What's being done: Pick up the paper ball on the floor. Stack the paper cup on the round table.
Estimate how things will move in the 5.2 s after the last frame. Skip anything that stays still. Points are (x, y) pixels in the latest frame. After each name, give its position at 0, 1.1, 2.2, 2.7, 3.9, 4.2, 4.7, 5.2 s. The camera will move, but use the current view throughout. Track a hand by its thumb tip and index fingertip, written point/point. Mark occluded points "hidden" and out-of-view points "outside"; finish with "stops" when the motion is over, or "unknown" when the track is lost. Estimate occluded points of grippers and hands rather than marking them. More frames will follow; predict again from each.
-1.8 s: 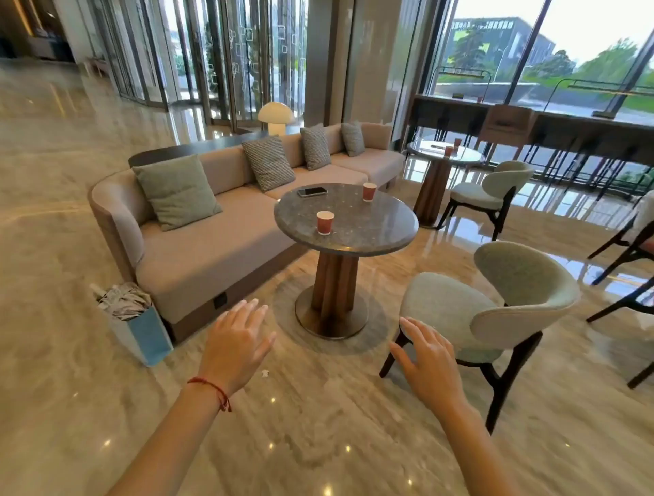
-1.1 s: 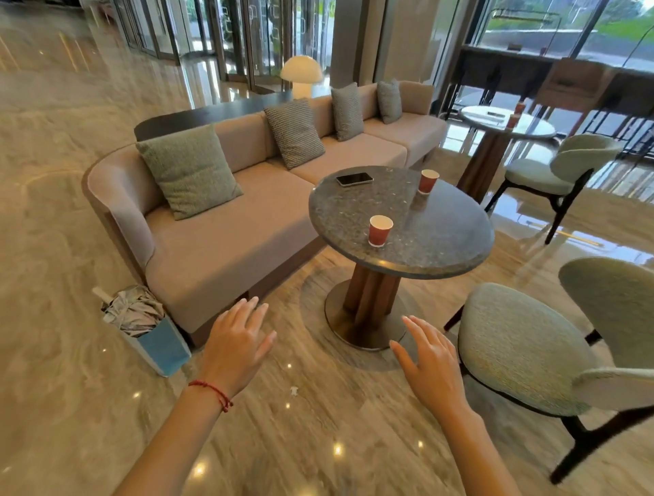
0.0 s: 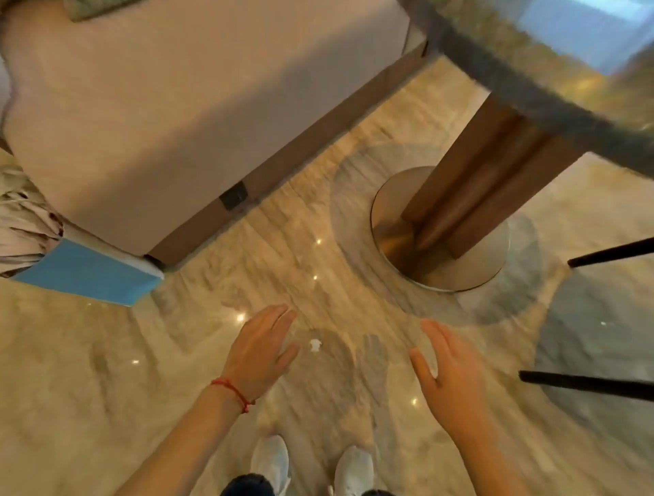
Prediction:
crumpled white paper ball: (315, 346) (316, 343) (125, 107) hidden outside outside hidden hidden
left hand: (302, 341)/(292, 323) (317, 341)/(315, 339) (129, 75)/(148, 84) unknown
right hand: (410, 350)/(419, 327) (372, 340)/(377, 325) unknown

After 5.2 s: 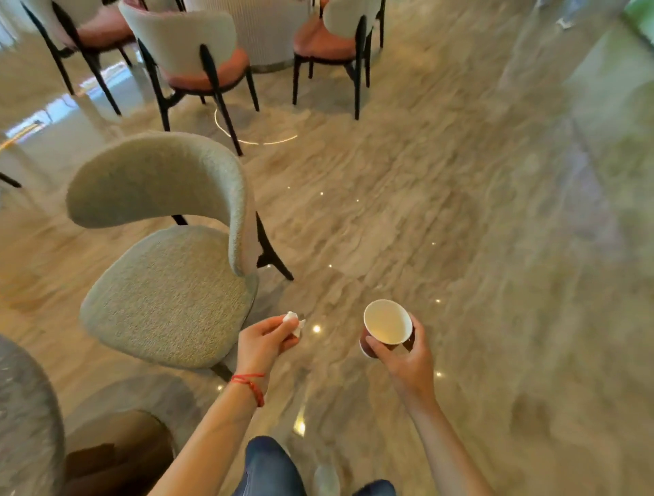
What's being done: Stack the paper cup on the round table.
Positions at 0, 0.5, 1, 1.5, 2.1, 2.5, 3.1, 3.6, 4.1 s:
crumpled white paper ball: (294, 324) (340, 186) (381, 84) (368, 34) (275, 7) outside outside outside outside
red paper cup: (385, 326) (416, 192) (457, 69) (426, 5) outside outside outside outside outside
left hand: (296, 316)/(298, 320) (343, 180)/(343, 185) (383, 83)/(383, 82) (368, 31)/(369, 32) (274, 6)/(276, 3) outside outside outside outside
right hand: (364, 341)/(395, 312) (398, 205)/(427, 185) (440, 81)/(467, 63) (415, 15)/(430, 2) outside outside outside outside outside

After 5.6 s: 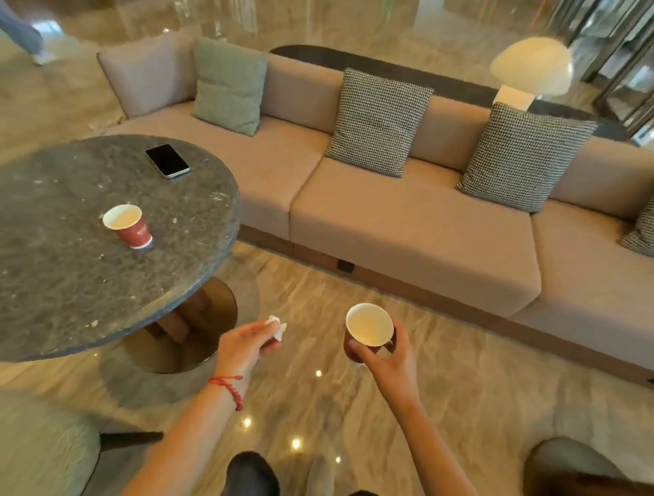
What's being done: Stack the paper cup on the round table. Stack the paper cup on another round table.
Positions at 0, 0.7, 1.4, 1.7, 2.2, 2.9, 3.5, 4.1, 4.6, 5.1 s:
crumpled white paper ball: (276, 327) (139, 250) (85, 241) (87, 252) (83, 264) (34, 325) (163, 427) (500, 490) outside outside
red paper cup: (368, 330) (204, 220) (113, 185) (115, 200) (124, 222) (54, 254) (85, 382) outside outside outside
red paper cup: (129, 226) (129, 226) (129, 226) (129, 226) (110, 240) (77, 263) (118, 367) outside outside outside
left hand: (279, 322)/(281, 325) (139, 246)/(138, 246) (82, 241)/(80, 236) (82, 251)/(83, 248) (80, 264)/(78, 260) (29, 323)/(29, 325) (159, 433)/(157, 429) outside outside outside
right hand: (348, 345)/(377, 318) (195, 238)/(207, 207) (113, 203)/(109, 173) (118, 218)/(109, 189) (129, 243)/(114, 209) (70, 276)/(41, 248) (129, 377)/(63, 394) (431, 495)/outside outside outside

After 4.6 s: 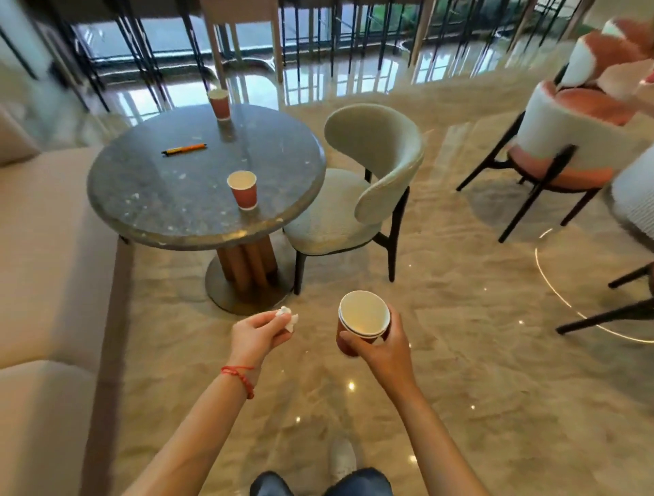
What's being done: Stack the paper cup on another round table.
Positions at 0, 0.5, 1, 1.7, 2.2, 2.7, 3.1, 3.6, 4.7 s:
crumpled white paper ball: (288, 319) (259, 251) (211, 191) (202, 189) (201, 198) (230, 189) (309, 185) (444, 213) (564, 159)
red paper cup: (364, 315) (319, 227) (256, 160) (240, 170) (242, 184) (269, 177) (353, 191) (487, 239) (618, 171)
red paper cup: (355, 336) (316, 244) (251, 175) (239, 181) hidden hidden hidden hidden hidden
left hand: (288, 315)/(288, 312) (258, 246)/(258, 245) (211, 187)/(211, 185) (201, 185)/(201, 184) (201, 195)/(200, 194) (230, 185)/(230, 186) (312, 182)/(313, 181) (447, 210)/(447, 211) (565, 160)/(568, 158)
right hand: (341, 341)/(369, 307) (304, 249)/(322, 216) (243, 177)/(258, 152) (228, 185)/(242, 160) (228, 202)/(244, 175) (252, 189)/(274, 170) (331, 198)/(358, 187) (462, 234)/(495, 239) (598, 167)/(621, 172)

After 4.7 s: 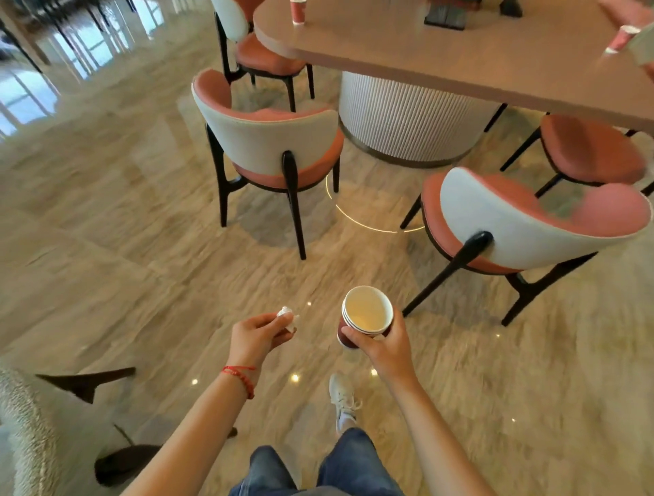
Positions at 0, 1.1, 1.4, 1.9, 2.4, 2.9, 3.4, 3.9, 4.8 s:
crumpled white paper ball: (288, 318) (79, 221) (15, 192) outside outside outside outside outside outside
red paper cup: (367, 311) (128, 173) (65, 147) outside outside outside outside outside hidden
left hand: (290, 314)/(291, 317) (77, 218)/(77, 216) (12, 187)/(16, 188) outside outside outside outside outside outside
right hand: (340, 331)/(370, 300) (129, 200)/(123, 166) (65, 172)/(60, 140) outside outside outside outside outside unknown

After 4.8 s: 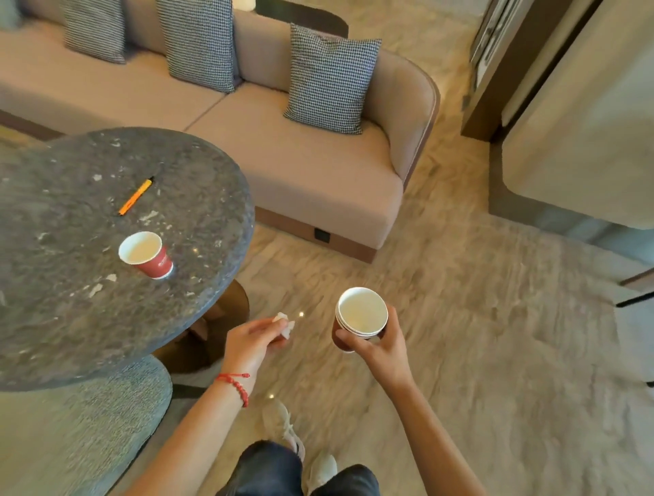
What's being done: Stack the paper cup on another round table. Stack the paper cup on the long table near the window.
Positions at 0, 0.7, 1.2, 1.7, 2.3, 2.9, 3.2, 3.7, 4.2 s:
crumpled white paper ball: (284, 325) (151, 274) (103, 285) (100, 301) (102, 295) (203, 244) (295, 220) (446, 227) (549, 245)
red paper cup: (362, 312) (201, 225) (119, 213) (129, 241) (142, 242) (254, 216) (345, 211) (499, 243) (601, 280)
left hand: (287, 320)/(289, 325) (149, 269)/(150, 270) (101, 282)/(100, 279) (99, 298)/(96, 295) (101, 294)/(96, 289) (204, 239)/(203, 239) (298, 221)/(298, 219) (450, 226)/(449, 225) (555, 243)/(555, 245)
right hand: (337, 336)/(363, 305) (190, 255)/(201, 216) (120, 242)/(115, 205) (129, 267)/(121, 227) (137, 269)/(138, 232) (236, 240)/(255, 211) (322, 224)/(348, 209) (470, 244)/(501, 242) (562, 266)/(604, 280)

